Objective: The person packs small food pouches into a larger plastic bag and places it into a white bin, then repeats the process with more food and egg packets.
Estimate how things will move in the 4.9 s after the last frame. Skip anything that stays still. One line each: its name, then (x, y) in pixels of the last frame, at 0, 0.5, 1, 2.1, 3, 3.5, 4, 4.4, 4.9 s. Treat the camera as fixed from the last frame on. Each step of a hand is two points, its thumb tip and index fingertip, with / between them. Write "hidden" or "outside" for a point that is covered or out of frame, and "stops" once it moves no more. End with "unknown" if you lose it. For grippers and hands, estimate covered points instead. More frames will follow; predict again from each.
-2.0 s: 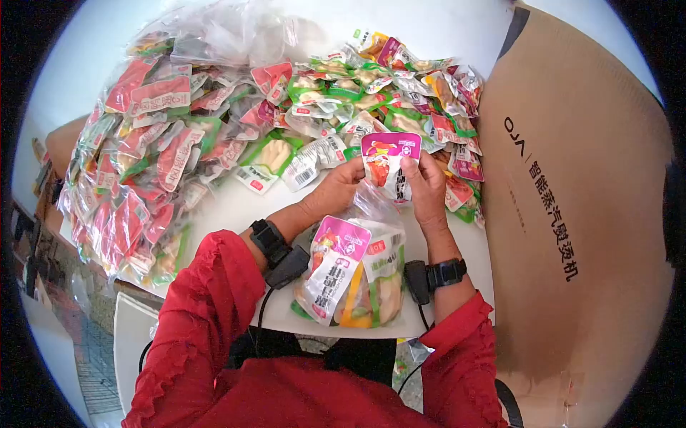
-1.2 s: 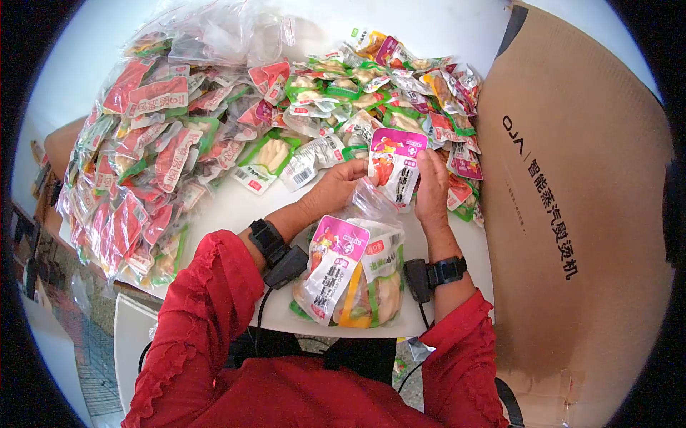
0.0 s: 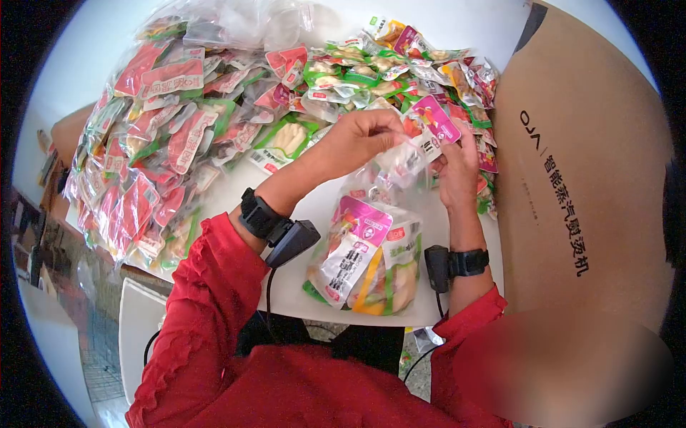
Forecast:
clear zip bag of food pouches: (367, 244) (368, 229) (378, 228) (378, 285) (327, 206) (317, 183) (326, 195) (333, 197) (344, 192)
magenta and white snack pouch: (418, 141) (395, 171) (420, 150) (382, 277) (331, 222) (323, 155) (336, 157) (341, 159) (355, 161)
left hand: (403, 144)/(402, 147) (391, 117)/(393, 123) (412, 126)/(414, 129) (445, 221)/(436, 219) (334, 67)/(329, 89) (313, 78)/(319, 91) (335, 133)/(347, 133) (342, 120)/(353, 115) (360, 115)/(363, 109)
right hand: (444, 143)/(450, 120) (419, 157)/(413, 137) (446, 142)/(445, 123) (408, 297)/(406, 274) (397, 149)/(399, 151) (448, 147)/(448, 134) (393, 133)/(412, 109) (391, 120)/(402, 110) (397, 108)/(392, 104)

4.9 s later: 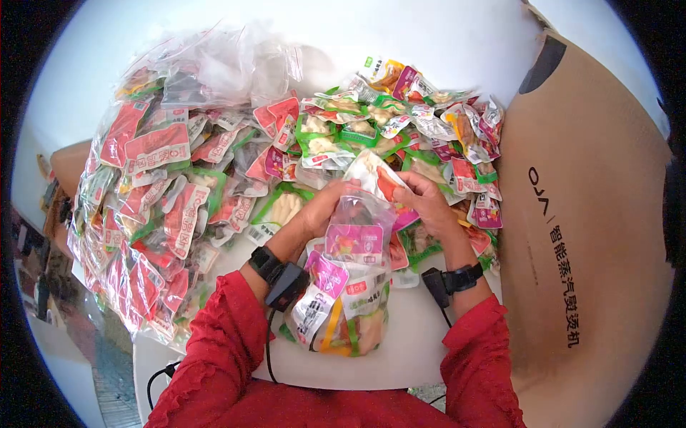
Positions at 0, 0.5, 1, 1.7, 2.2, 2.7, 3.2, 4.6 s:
clear zip bag of food pouches: (345, 278) (343, 283) (353, 296) (359, 307) (358, 318) stops
magenta and white snack pouch: (355, 244) (348, 243) (355, 249) (360, 260) (366, 268) (369, 272) stops
magenta and white snack pouch: (383, 188) (365, 183) (378, 195) (381, 207) stops
left hand: (358, 194)/(361, 183) (341, 188)/(350, 199) (370, 232)/(373, 208) (362, 241)/(368, 221) (372, 249)/(381, 224) (371, 249)/(381, 229) (372, 245)/(381, 226) (371, 245)/(382, 232)
right hand: (398, 185)/(392, 175) (398, 188)/(390, 177) (408, 195)/(400, 192) (406, 207)/(393, 207) (390, 225)/(389, 202) (396, 223)/(388, 214) (403, 214)/(394, 212) (398, 219)/(389, 211)

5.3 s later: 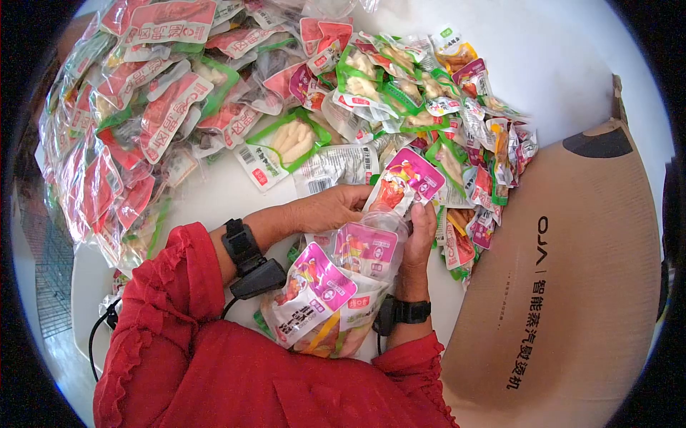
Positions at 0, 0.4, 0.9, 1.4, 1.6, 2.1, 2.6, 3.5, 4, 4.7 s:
clear zip bag of food pouches: (334, 289) (335, 289) (333, 289) (333, 303) (330, 304) (331, 305) (334, 298) (351, 295) (349, 297) (354, 292)
magenta and white snack pouch: (364, 249) (365, 249) (367, 249) (370, 264) (374, 271) (374, 291) (374, 274) (387, 277) stops
magenta and white snack pouch: (402, 184) (403, 184) (405, 191) (453, 183) (427, 183) (350, 251) hidden hidden hidden hidden
green and white snack pouch: hidden hidden hidden hidden hidden (413, 205) (405, 195) (440, 188) (432, 185) (423, 194)
left hand: (379, 225)/(396, 205) (380, 222)/(398, 204) (381, 219)/(395, 212) (397, 220)/(395, 215) (412, 203)/(405, 200) (407, 201)/(400, 200) (371, 241)/(370, 235) (408, 214)/(405, 214) (415, 223)/(416, 198) (397, 198)/(404, 199)
right hand: (421, 205)/(409, 189) (419, 205)/(408, 188) (428, 201)/(421, 187) (480, 193)/(481, 183) (448, 189)/(450, 173) (373, 256)/(363, 241) (441, 199)/(444, 188) (470, 193)/(470, 195) (454, 195)/(447, 188) (447, 187)/(437, 189)

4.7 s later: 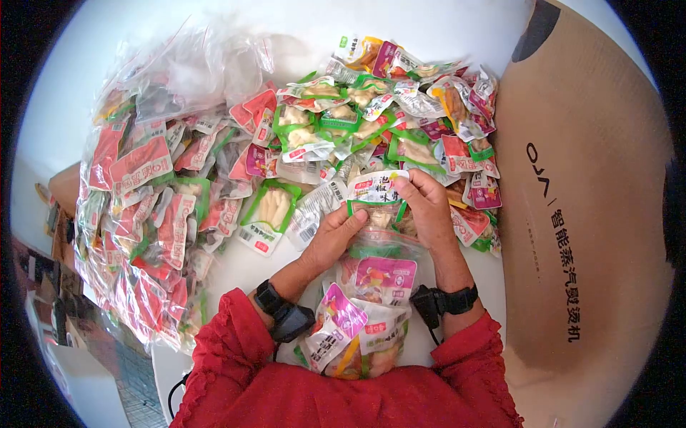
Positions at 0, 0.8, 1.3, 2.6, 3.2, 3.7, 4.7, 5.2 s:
clear zip bag of food pouches: (362, 308) (362, 308) (362, 308) (363, 308) (403, 342) (378, 354) (336, 347) (333, 323)
magenta and white snack pouch: hidden hidden hidden hidden (429, 324) (375, 351) hidden hidden
green and white snack pouch: (378, 199) (377, 200) (378, 200) (375, 280) (443, 373) (400, 391) (363, 384) (353, 314)
left hand: (362, 213)/(375, 209) (369, 220)/(373, 193) (369, 220)/(373, 197) (374, 216)/(368, 217) (393, 372)/(382, 362) (350, 425)/(339, 406) (287, 420)/(297, 397) (297, 269)/(315, 270)
right hand: (397, 181)/(392, 187) (396, 183)/(394, 190) (391, 187)/(386, 187) (393, 272)/(380, 265) (470, 258)/(454, 223) (434, 307)/(432, 302) (436, 224)/(439, 210) (411, 228)/(422, 196)

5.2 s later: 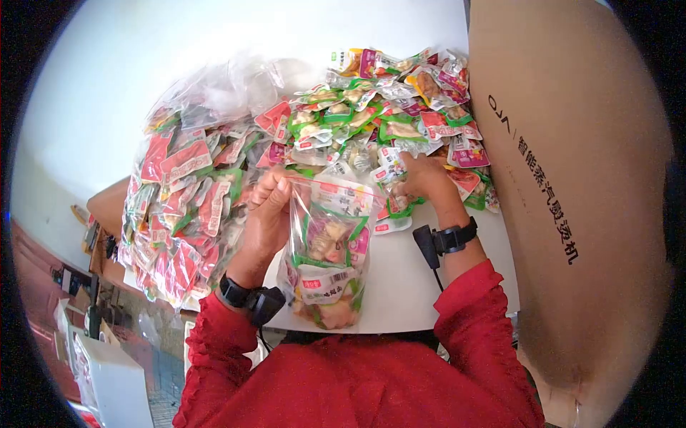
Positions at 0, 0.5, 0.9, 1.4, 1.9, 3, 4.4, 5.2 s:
clear zip bag of food pouches: (327, 255) (358, 270) (370, 271) (371, 263) stops
green and white snack pouch: (330, 225) (381, 241) (389, 239) stops
cream and silver egg packet: (359, 160) (361, 160) (361, 176) (380, 134) (344, 143) (354, 155) (361, 152) (359, 151)
left hand: (283, 177)/(297, 183) (351, 197)/(348, 216) (375, 189)/(380, 209) (352, 152)/(359, 158) (328, 142)/(335, 138) (322, 146)/(337, 146) (334, 151)/(343, 146) (330, 148)/(342, 141)
right hand: (401, 188)/(408, 161) (360, 182)/(356, 144) (357, 190)/(344, 151) (365, 123)/(377, 93) (364, 142)/(343, 118) (350, 143)/(357, 148) (360, 142)/(366, 146) (361, 137)/(369, 146)

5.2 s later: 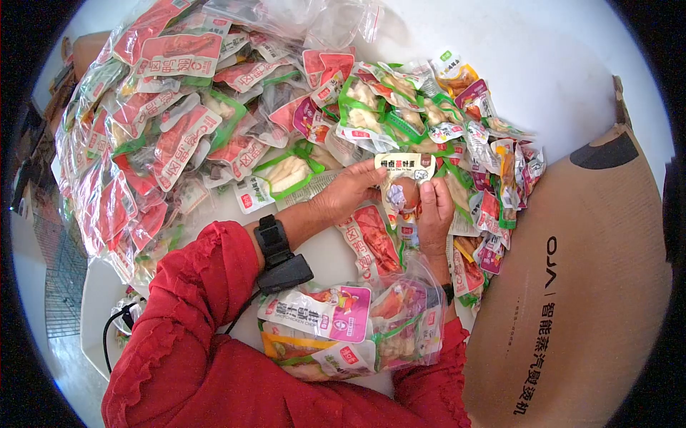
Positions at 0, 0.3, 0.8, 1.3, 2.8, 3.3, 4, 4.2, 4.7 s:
clear zip bag of food pouches: (354, 324) (354, 324) (354, 324) (354, 324) (354, 324) (354, 324) (354, 324) (354, 324) (357, 340)
green and white snack pouch: (407, 337) (407, 337) (407, 337) (407, 337) (407, 337) (407, 337) (407, 337) (407, 337) (417, 362)
cream and silver egg packet: (404, 185) (404, 184) (406, 186) (408, 181) (409, 189) (409, 190) (488, 199) (495, 215) (469, 295)
left hand: (385, 168)/(399, 166) (385, 165)/(399, 164) (386, 167)/(397, 166) (405, 202)/(407, 178) (400, 208)/(406, 186) (404, 203)/(409, 189) (442, 277)/(481, 263) (442, 309)/(467, 306) (457, 339)/(456, 333)
right hand: (427, 183)/(426, 196) (426, 182)/(423, 193) (427, 182)/(426, 197) (428, 182)/(423, 190) (426, 185)/(419, 184) (426, 185)/(420, 187) (513, 197)/(509, 192) (519, 213)/(516, 206) (492, 300)/(489, 287)

